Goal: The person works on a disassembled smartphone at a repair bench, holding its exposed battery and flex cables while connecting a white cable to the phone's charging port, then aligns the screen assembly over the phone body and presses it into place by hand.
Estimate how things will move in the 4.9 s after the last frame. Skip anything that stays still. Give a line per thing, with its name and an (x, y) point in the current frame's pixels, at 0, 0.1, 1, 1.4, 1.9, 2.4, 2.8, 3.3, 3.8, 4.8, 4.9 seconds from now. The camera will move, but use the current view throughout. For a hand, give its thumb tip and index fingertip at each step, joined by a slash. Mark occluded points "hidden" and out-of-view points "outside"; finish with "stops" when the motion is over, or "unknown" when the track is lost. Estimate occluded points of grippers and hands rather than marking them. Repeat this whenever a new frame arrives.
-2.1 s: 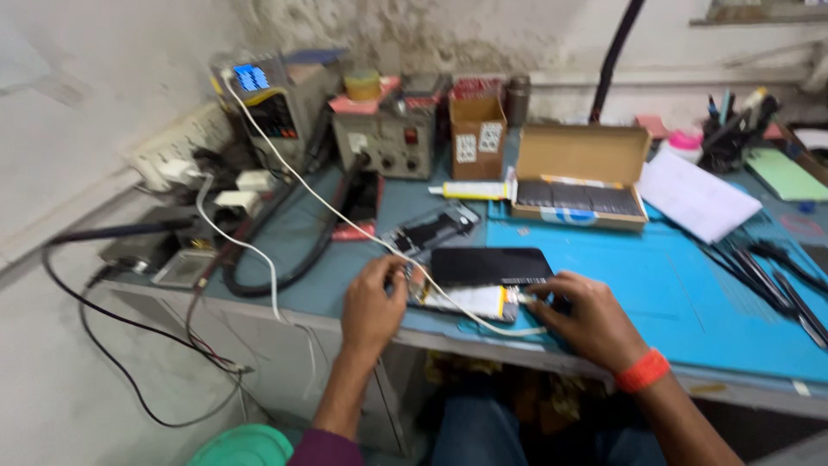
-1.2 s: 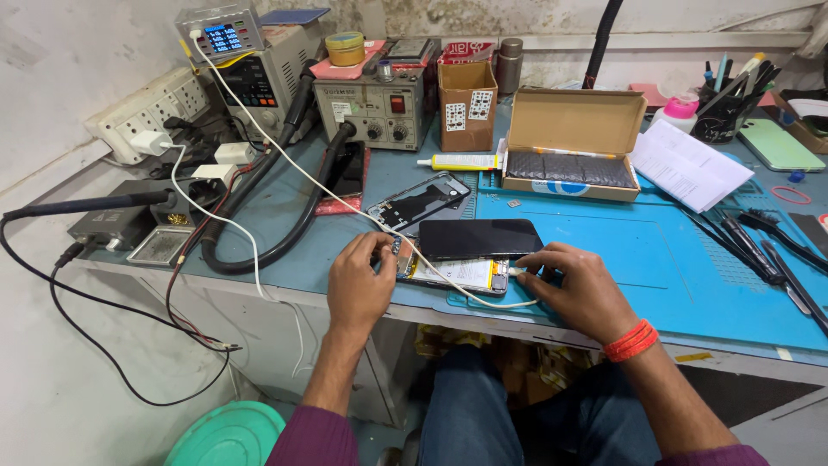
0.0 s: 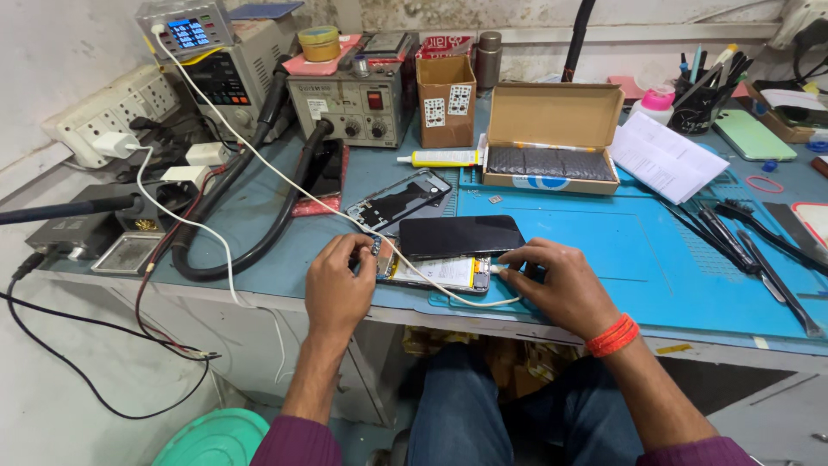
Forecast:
left hand: (367, 249)/(368, 246) (366, 248)/(368, 246) (366, 248)/(369, 246) (367, 249)/(370, 247) (366, 248)/(369, 247) (367, 249)/(370, 248) (365, 247)/(368, 247) (365, 247)/(368, 247) (367, 248)/(369, 247) (386, 246)/(379, 248) (386, 244)/(377, 251)

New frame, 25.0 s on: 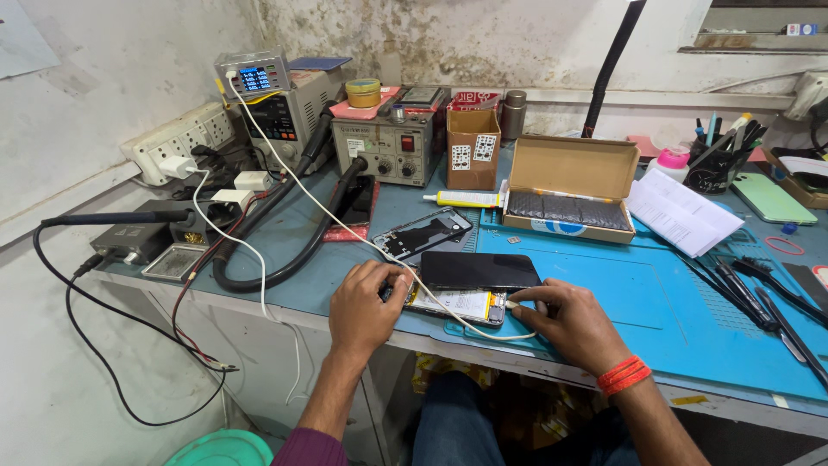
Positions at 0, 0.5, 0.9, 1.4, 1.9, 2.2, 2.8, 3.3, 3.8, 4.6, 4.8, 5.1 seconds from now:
white charging cable: (352, 233) (354, 237) (352, 238) (355, 240) (352, 243) (352, 243) (348, 235) (314, 237) stops
black phone screen assembly: (479, 271) (479, 271) (479, 271) (479, 271) (479, 271) (479, 271) (479, 271) (477, 280) (478, 283) (470, 285) (471, 285) (484, 278)
left hand: (405, 277)/(406, 279) (407, 281)/(407, 281) (408, 285)/(406, 285) (413, 282)/(406, 287) (411, 283)/(405, 287) (412, 284)/(406, 286) (410, 284)/(404, 284) (412, 322)/(397, 266) (422, 342)/(445, 262) (418, 334)/(442, 230) (416, 335)/(440, 230) (431, 337)/(450, 221)
right hand: (516, 313)/(512, 299) (513, 318)/(513, 303) (515, 318)/(514, 307) (515, 324)/(520, 312) (515, 325)/(517, 313) (513, 325)/(516, 311) (516, 334)/(522, 322) (480, 323)/(468, 260) (499, 312)/(481, 264) (500, 318)/(486, 271) (499, 315)/(486, 270) (517, 311)/(503, 264)

